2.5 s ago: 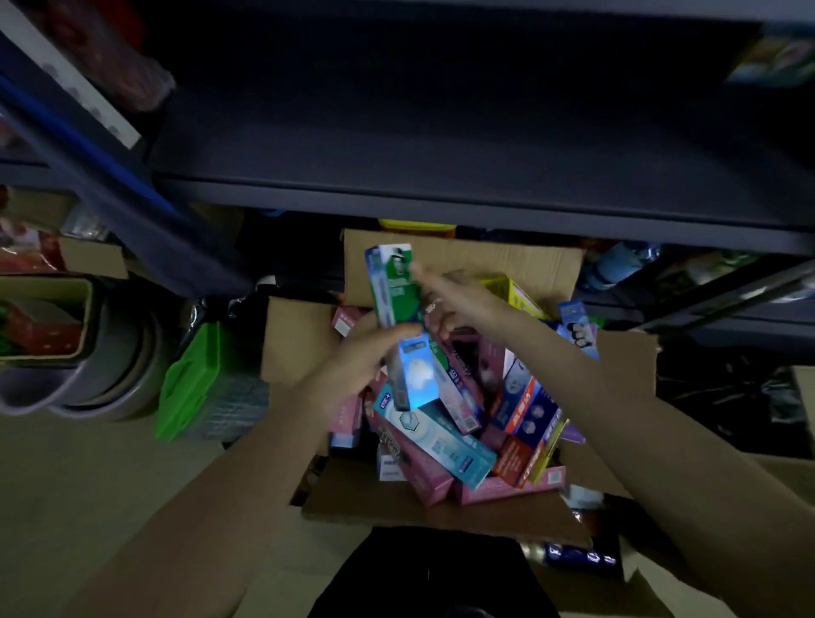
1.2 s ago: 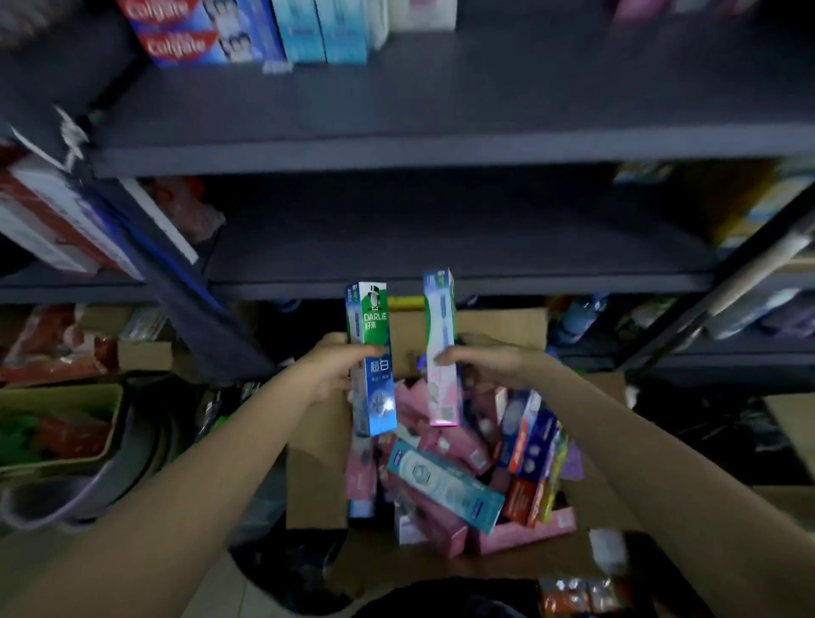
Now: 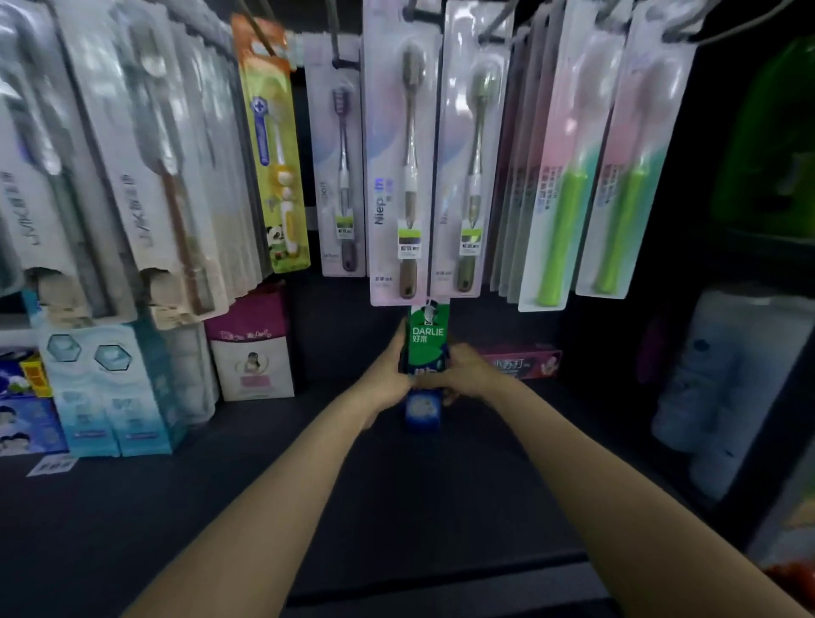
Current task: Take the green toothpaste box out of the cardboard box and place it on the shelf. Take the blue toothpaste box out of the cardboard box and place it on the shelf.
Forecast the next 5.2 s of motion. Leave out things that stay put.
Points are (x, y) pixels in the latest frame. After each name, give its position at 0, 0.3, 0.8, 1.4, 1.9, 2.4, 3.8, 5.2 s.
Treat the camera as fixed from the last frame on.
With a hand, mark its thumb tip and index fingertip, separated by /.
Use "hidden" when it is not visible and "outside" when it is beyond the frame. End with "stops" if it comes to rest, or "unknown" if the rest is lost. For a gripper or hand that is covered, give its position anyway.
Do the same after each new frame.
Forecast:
green and blue Darlie toothpaste box: (427, 363) (424, 341) (425, 341) (419, 347) stops
left hand: (437, 378)/(416, 310) (432, 368)/(410, 306) (428, 361)/(397, 306) (372, 491)/(378, 434) outside outside outside outside
right hand: (412, 388)/(418, 366) (420, 363)/(431, 348) (425, 365)/(437, 347) (414, 497)/(404, 481) outside outside outside (114, 586)/(121, 485)

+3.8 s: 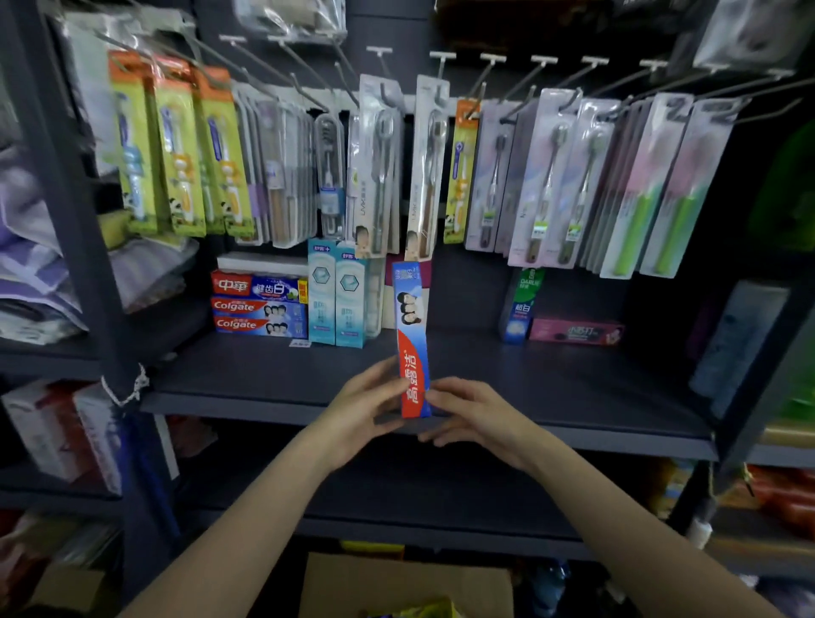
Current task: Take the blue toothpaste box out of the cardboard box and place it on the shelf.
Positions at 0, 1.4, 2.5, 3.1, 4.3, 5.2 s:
blue and red Colgate toothpaste box: (411, 339) (351, 357) (251, 330) (250, 336) stops
blue and red Colgate toothpaste box: outside outside outside outside outside (285, 368)
left hand: (414, 381)/(418, 356) (295, 358)/(301, 358) (189, 380)/(201, 375) (334, 494)/(347, 488) outside (233, 360)/(244, 341)
right hand: (422, 393)/(414, 393) (404, 362)/(403, 325) (289, 335)/(297, 320) (376, 476)/(365, 478) outside (324, 369)/(332, 354)

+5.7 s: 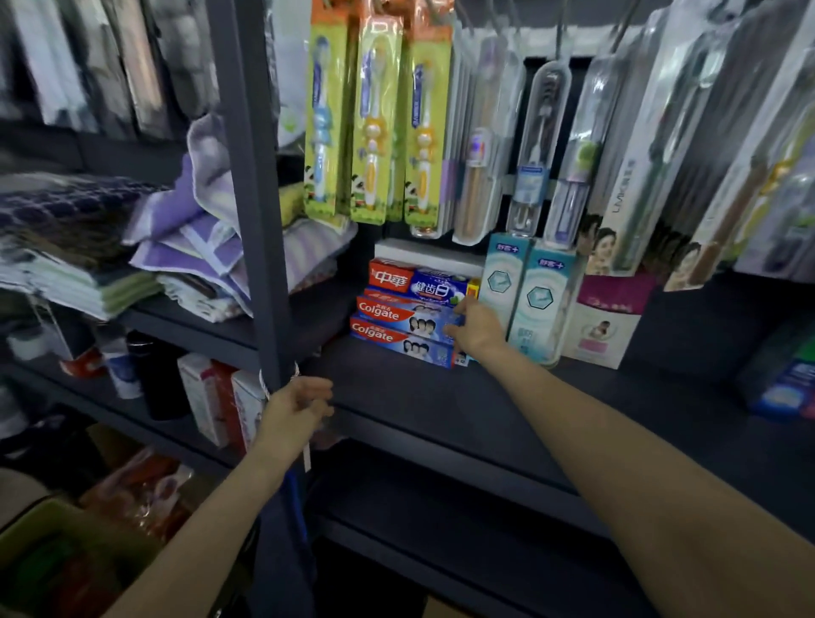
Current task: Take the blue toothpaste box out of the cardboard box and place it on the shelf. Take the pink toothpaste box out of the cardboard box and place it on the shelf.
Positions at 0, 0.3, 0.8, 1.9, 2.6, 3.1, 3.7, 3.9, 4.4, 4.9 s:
left hand: (317, 404)/(328, 389) (369, 463)/(393, 455) outside outside outside outside/(795, 419) (802, 469)/(807, 433) (803, 475)/(814, 445) outside outside
right hand: (448, 328)/(454, 319) (470, 364)/(452, 354) outside outside outside outside outside outside outside outside

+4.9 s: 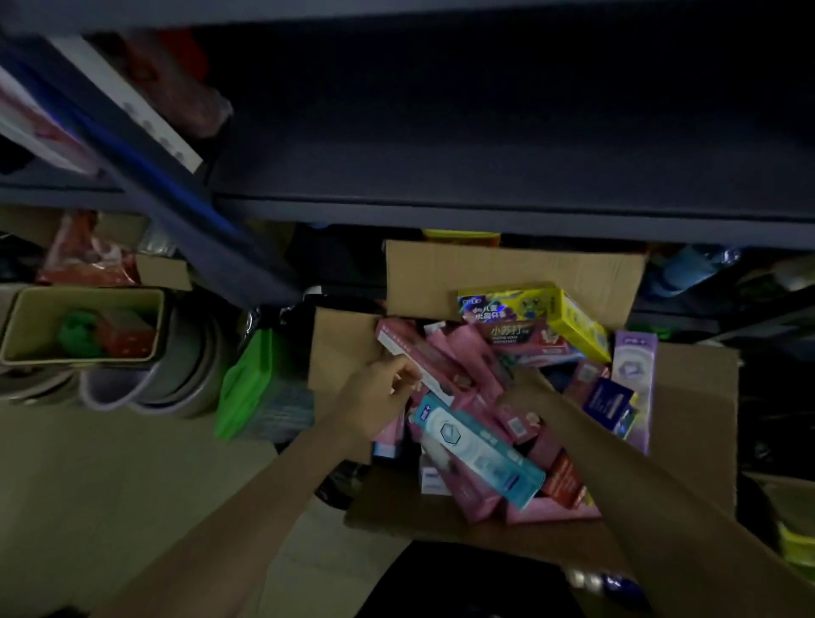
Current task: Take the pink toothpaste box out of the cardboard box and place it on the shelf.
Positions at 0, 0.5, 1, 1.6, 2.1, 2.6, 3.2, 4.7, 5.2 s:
pink toothpaste box: (481, 366) (481, 365) (559, 238) hidden hidden outside hidden hidden hidden
left hand: (407, 383)/(417, 374) (419, 379)/(430, 378) (502, 240)/(510, 220) unknown
right hand: (501, 404)/(512, 387) (491, 398)/(507, 370) (595, 289)/(614, 199) unknown

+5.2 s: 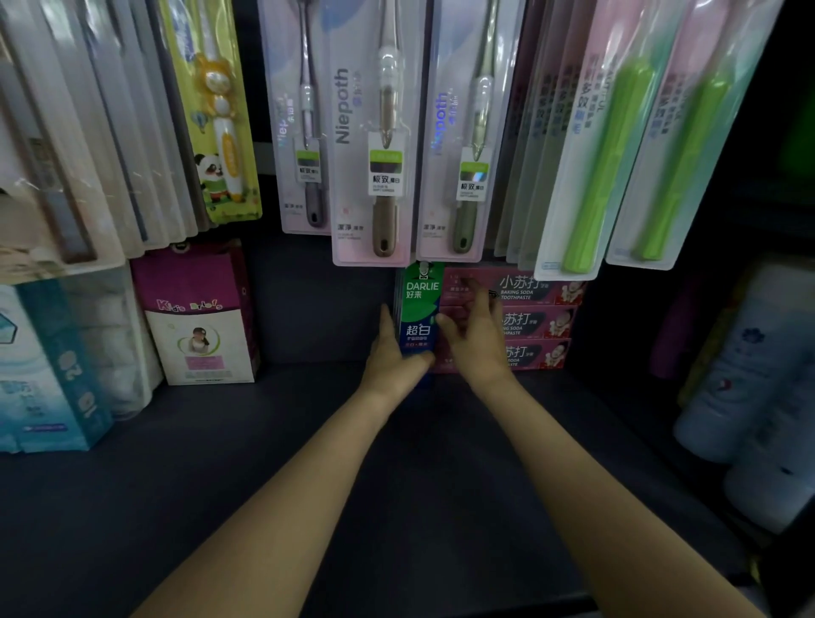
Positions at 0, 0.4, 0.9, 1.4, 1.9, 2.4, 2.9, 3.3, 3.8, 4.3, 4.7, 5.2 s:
pink toothpaste box: hidden hidden outside outside outside (550, 449) (512, 371) stops
pink toothpaste box: hidden hidden outside outside outside outside outside outside outside outside outside (541, 408)
left hand: (433, 359)/(385, 303) (401, 413)/(367, 350) outside outside outside (382, 542)/(382, 421) (346, 498)/(359, 424) outside outside outside outside (391, 493)/(369, 422)
right hand: (438, 314)/(465, 275) (446, 407)/(443, 375) outside outside outside (557, 480)/(545, 414) (530, 385)/(509, 347) outside outside outside outside (573, 454)/(558, 387)

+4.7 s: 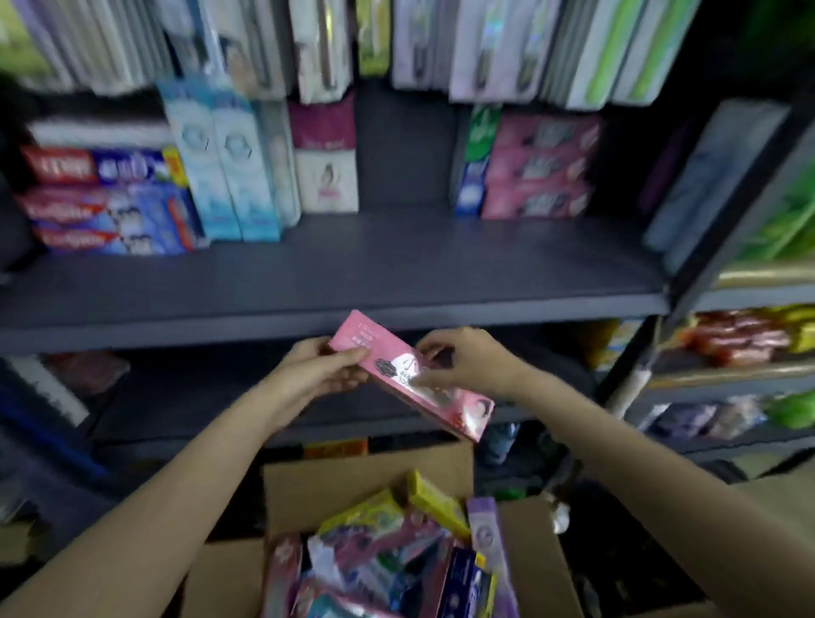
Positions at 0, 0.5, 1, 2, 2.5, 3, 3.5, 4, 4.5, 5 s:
pink toothpaste box: (411, 376) (557, 202) (541, 174) hidden hidden (544, 169) stops
pink toothpaste box: hidden hidden hidden (355, 594) (362, 592) (420, 433) (477, 256) (512, 222) (561, 152) (547, 148)
left hand: (369, 351)/(371, 349) (481, 225)/(463, 200) (428, 242)/(424, 224) (303, 614)/(309, 592) (302, 604)/(304, 586) (360, 430)/(362, 414) (468, 281)/(459, 273) (511, 208)/(503, 207) (479, 196)/(471, 178) (454, 214)/(454, 198)
right hand: (418, 384)/(416, 355) (574, 219)/(570, 185) (560, 185)/(545, 150) (384, 609)/(388, 602) (369, 594)/(370, 580) (449, 433)/(426, 407) (485, 257)/(472, 264) (536, 257)/(518, 198) (574, 182)/(563, 142) (567, 164)/(559, 137)

